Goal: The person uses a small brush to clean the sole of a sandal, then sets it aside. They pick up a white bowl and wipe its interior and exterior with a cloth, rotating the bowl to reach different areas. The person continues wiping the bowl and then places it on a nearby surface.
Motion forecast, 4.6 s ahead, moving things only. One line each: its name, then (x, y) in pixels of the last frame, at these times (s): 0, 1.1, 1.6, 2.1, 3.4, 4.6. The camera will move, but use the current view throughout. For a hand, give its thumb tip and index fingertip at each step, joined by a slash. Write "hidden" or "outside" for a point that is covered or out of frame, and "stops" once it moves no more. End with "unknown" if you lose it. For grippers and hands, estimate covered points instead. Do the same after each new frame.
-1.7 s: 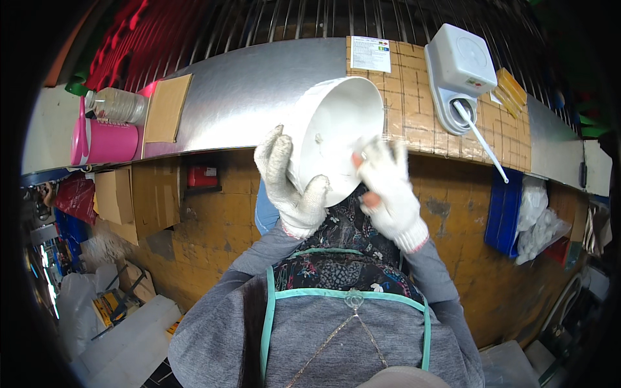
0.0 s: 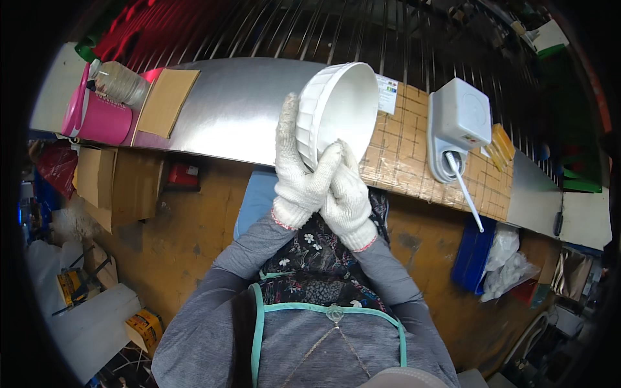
white plastic bowl: (338, 114) (319, 115) (318, 112) (317, 112) (306, 99) (303, 103)
left hand: (340, 149)/(297, 95) (298, 139)/(268, 90) (296, 138)/(263, 93) (296, 134)/(267, 91) (286, 124)/(260, 82) (281, 124)/(256, 82)
right hand: (325, 181)/(319, 157) (309, 188)/(312, 145) (314, 178)/(322, 136) (305, 199)/(313, 148) (291, 177)/(284, 146) (307, 184)/(302, 155)

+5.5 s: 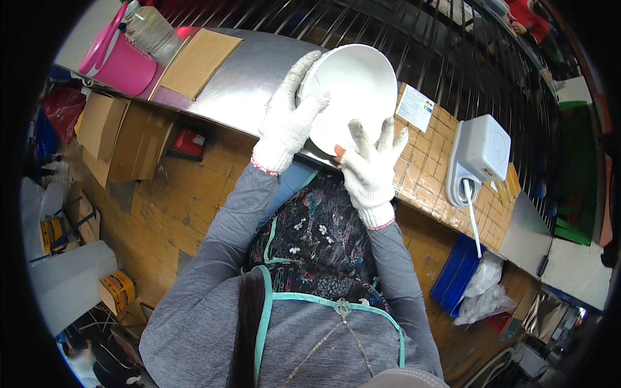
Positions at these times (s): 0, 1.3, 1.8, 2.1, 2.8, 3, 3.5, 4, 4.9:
white plastic bowl: (350, 97) (361, 118) (368, 118) (370, 118) (374, 122) (377, 119) (374, 119) (372, 123) (391, 116)
crumpled wad of clear tape: hidden (375, 139) hidden hidden hidden hidden (362, 129) (393, 138) (359, 147)
left hand: (328, 100)/(314, 58) (335, 130)/(339, 79) (336, 135)/(339, 81) (339, 132)/(342, 79) (340, 134)/(352, 81) (344, 134)/(356, 81) (344, 133)/(355, 80) (340, 131)/(346, 75) (367, 120)/(385, 70)
right hand: (336, 158)/(336, 151) (372, 133)/(372, 128) (355, 146)/(358, 134) (349, 160)/(342, 154) (357, 158)/(353, 150) (348, 160)/(345, 154) (361, 146)/(362, 139) (397, 126)/(389, 122) (362, 155)/(360, 150)

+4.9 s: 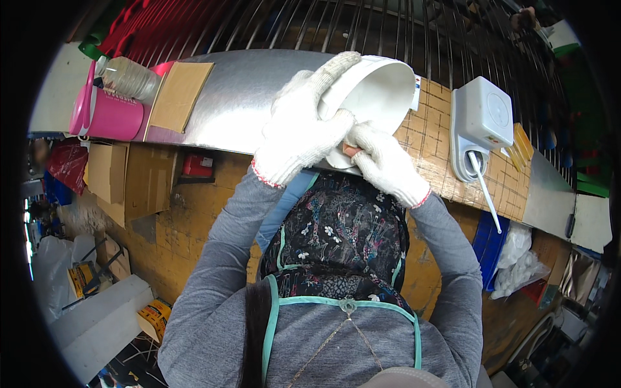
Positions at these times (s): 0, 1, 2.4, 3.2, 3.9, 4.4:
white plastic bowl: (369, 104) (364, 99) (370, 87) (353, 101) (359, 99) (360, 105)
crumpled wad of clear tape: (349, 142) (350, 123) (372, 104) (336, 110) hidden hidden
left hand: (345, 114)/(350, 58) (352, 82)/(369, 48) (332, 73)/(324, 51) (340, 82)/(331, 54) (339, 77)/(331, 53) (340, 89)/(329, 57)
right hand: (353, 150)/(351, 144) (355, 121)/(347, 111) (384, 97)/(377, 88) (340, 134)/(334, 116) (330, 126)/(322, 108) (316, 158)/(318, 149)

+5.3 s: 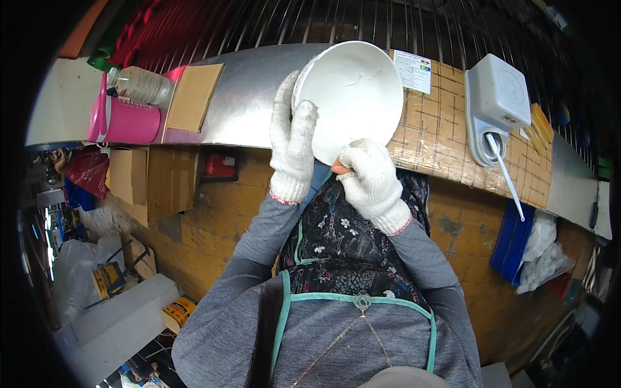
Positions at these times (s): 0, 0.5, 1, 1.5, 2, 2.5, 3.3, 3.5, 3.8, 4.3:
white plastic bowl: (349, 102) (352, 109) (352, 109) (349, 110) (353, 112) (355, 112) (366, 112) (362, 115) (360, 119) (365, 116)
crumpled wad of clear tape: hidden hidden hidden (383, 139) (363, 144) (344, 148) hidden hidden hidden hidden
left hand: (310, 103)/(294, 76) (324, 119)/(297, 85) (327, 121)/(294, 88) (322, 121)/(293, 91) (322, 117)/(299, 86) (326, 94)/(316, 69) (353, 119)/(329, 76) (346, 119)/(323, 76) (344, 122)/(321, 79) (354, 131)/(329, 81)
right hand: (337, 165)/(345, 162) (347, 182)/(349, 171) (354, 180)/(359, 174) (390, 133)/(390, 127) (370, 173)/(369, 166) (360, 158)/(339, 137) (348, 163)/(350, 158) (359, 147)/(355, 149) (372, 151)/(364, 148) (350, 161)/(350, 157)

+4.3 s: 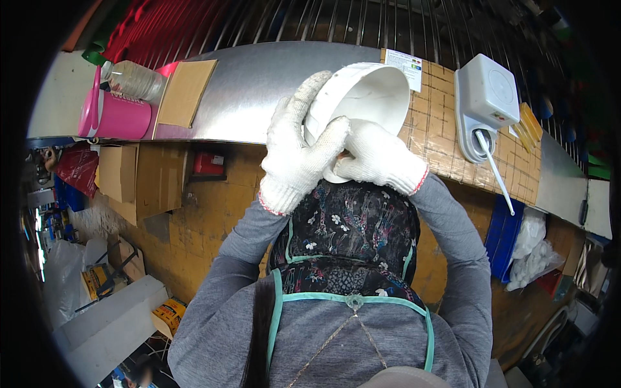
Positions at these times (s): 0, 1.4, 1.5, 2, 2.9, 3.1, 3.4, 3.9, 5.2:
white plastic bowl: (358, 111) (356, 120) (356, 115) (355, 108) (359, 103) (366, 104) (366, 104) (367, 105) (391, 110)
crumpled wad of clear tape: hidden (525, 89) (570, 103) (600, 115) (450, 96) (422, 98) (419, 100) hidden (450, 120)
left hand: (346, 126)/(323, 77) (338, 122)/(320, 74) (339, 114)/(321, 68) (339, 83)/(320, 62) (352, 72)/(338, 56) (359, 75)/(342, 56) (359, 72)/(345, 57) (368, 74)/(349, 54) (402, 104)/(372, 55)
right hand: (341, 157)/(341, 153) (547, 124)/(536, 102) (588, 144)/(580, 117) unknown

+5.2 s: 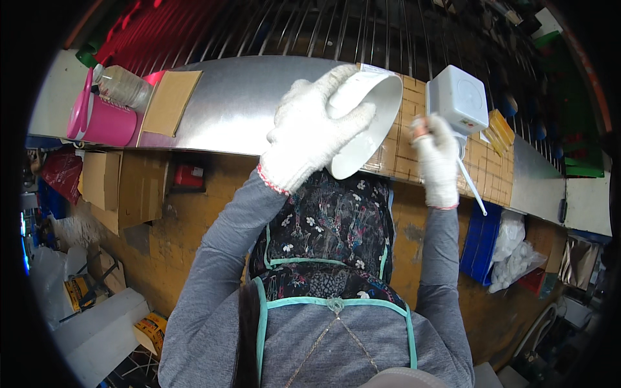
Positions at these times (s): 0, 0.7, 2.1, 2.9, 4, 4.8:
white plastic bowl: (361, 119) (366, 123) (356, 126) (358, 128) (324, 134) (329, 131)
left hand: (371, 113)/(345, 69) (371, 128)/(353, 80) (344, 126)/(336, 76) (339, 136)/(335, 87) (291, 152)/(268, 111) (294, 147)/(276, 110)
right hand: (410, 127)/(412, 128) (373, 141)/(375, 131) (364, 151)/(367, 123) (350, 172)/(363, 153) (315, 199)/(315, 168) (350, 169)/(350, 157)

